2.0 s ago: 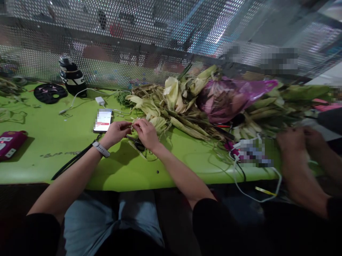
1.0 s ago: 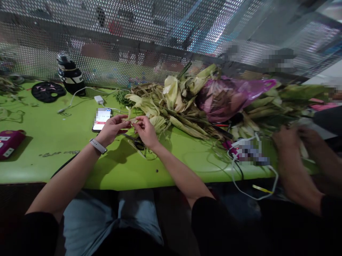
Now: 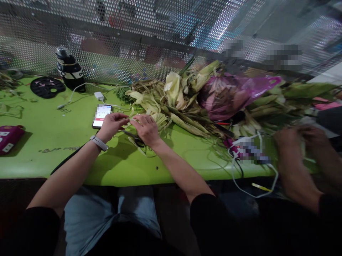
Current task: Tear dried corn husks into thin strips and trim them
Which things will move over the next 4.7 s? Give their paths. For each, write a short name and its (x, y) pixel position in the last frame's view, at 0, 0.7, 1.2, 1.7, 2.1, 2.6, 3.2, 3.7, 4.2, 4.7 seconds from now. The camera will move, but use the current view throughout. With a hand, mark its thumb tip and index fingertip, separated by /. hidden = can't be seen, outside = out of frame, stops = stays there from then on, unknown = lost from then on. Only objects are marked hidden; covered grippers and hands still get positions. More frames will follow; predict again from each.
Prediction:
left hand: (131, 121)/(129, 119) (131, 125)/(131, 115) (132, 128)/(135, 117) (118, 106)/(121, 109) (134, 120)/(135, 119) (128, 117)/(127, 120) (134, 124)/(133, 125) (133, 122)/(133, 123) (130, 118)/(128, 118) (133, 123)/(132, 123)
right hand: (133, 124)/(128, 123) (133, 122)/(133, 122) (134, 122)/(134, 122) (140, 115)/(141, 117) (136, 117)/(136, 118) (132, 123)/(132, 123) (135, 121)/(135, 122) (135, 119)/(138, 116) (140, 115)/(139, 112) (136, 119)/(137, 112)

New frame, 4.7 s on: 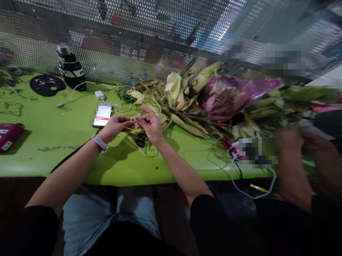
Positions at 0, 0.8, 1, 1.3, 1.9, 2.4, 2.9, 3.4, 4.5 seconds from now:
left hand: (134, 123)/(133, 122) (136, 123)/(130, 122) (136, 125)/(131, 124) (135, 125)/(131, 124) (135, 126)/(132, 126) (135, 129)/(135, 129) (138, 132)/(139, 130) (138, 127)/(137, 131) (133, 116)/(133, 122)
right hand: (137, 119)/(138, 112) (136, 122)/(139, 116) (137, 123)/(140, 116) (136, 124)/(139, 114) (138, 123)/(140, 115) (138, 122)/(137, 123) (139, 118)/(138, 118) (137, 119)/(137, 119) (137, 119)/(140, 125)

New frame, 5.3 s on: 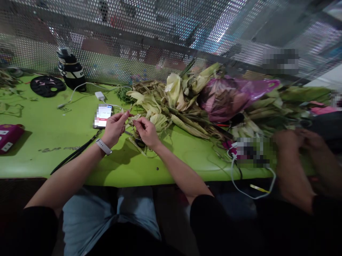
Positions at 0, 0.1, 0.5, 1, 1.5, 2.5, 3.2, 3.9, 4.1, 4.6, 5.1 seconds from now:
left hand: (129, 113)/(131, 117) (128, 112)/(130, 117) (131, 115)/(133, 120) (133, 117)/(135, 118) (134, 116)/(133, 124) (132, 116)/(132, 121) (137, 120)/(133, 125) (139, 130)/(139, 129) (138, 133)/(138, 134) (136, 123)/(136, 125) (135, 121)/(136, 122)
right hand: (134, 122)/(136, 127) (134, 122)/(136, 127) (138, 117)/(133, 122) (135, 119)/(138, 121) (139, 116)/(140, 118) (133, 123)/(135, 127) (137, 121)/(139, 127) (135, 122)/(135, 123) (134, 123)/(135, 124) (141, 114)/(143, 126) (140, 117)/(143, 123)

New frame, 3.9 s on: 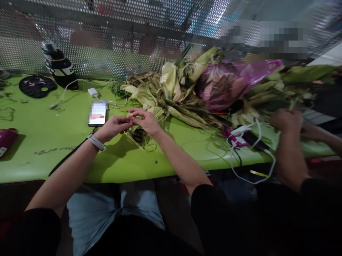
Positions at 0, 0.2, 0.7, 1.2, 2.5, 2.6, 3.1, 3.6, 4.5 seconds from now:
left hand: (134, 126)/(135, 125) (134, 129)/(133, 130) (130, 118)/(131, 121) (129, 117)/(130, 117) (127, 115)/(126, 112) (127, 114)/(126, 112) (128, 116)/(127, 115) (132, 120)/(129, 122) (132, 120)/(132, 117)
right hand: (129, 118)/(130, 119) (128, 118)/(130, 120) (135, 109)/(138, 121) (134, 112)/(138, 118) (136, 112)/(134, 115) (136, 111)/(136, 116) (132, 113)/(135, 118) (132, 113)/(134, 119) (130, 115)/(133, 119)

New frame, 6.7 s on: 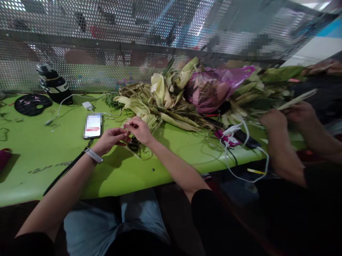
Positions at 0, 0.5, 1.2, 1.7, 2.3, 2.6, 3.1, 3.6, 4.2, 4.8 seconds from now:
pale green corn husk strip: (126, 129) (118, 125) (118, 125) (122, 127) (124, 127) (124, 128) (125, 128) (118, 124) (117, 124) (122, 125)
left hand: (129, 135)/(128, 135) (117, 124)/(117, 124) (121, 126)/(122, 123) (118, 126)/(123, 126) (127, 132)/(127, 129) (128, 134)/(127, 132) (128, 135)/(127, 135) (117, 124)/(120, 122) (120, 126)/(117, 124) (122, 127)/(122, 126)
right hand: (123, 125)/(126, 128) (122, 130)/(126, 134) (119, 136)/(122, 137) (124, 127)/(128, 131) (127, 123)/(127, 125) (124, 126)/(127, 126) (124, 124)/(127, 126) (124, 128)/(124, 129) (118, 135)/(121, 138) (123, 126)/(127, 133)

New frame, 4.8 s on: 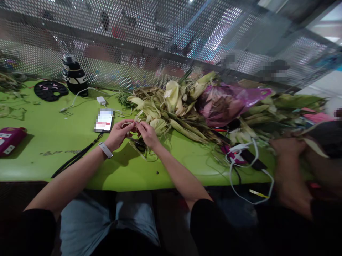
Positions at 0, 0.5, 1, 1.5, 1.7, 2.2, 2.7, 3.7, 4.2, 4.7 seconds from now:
right hand: (137, 124)/(138, 131) (138, 123)/(139, 131) (141, 121)/(140, 128) (136, 126)/(137, 127) (136, 127)/(138, 128) (141, 122)/(141, 127) (136, 124)/(140, 125) (139, 126)/(142, 124) (143, 119)/(144, 121) (142, 119)/(142, 124)

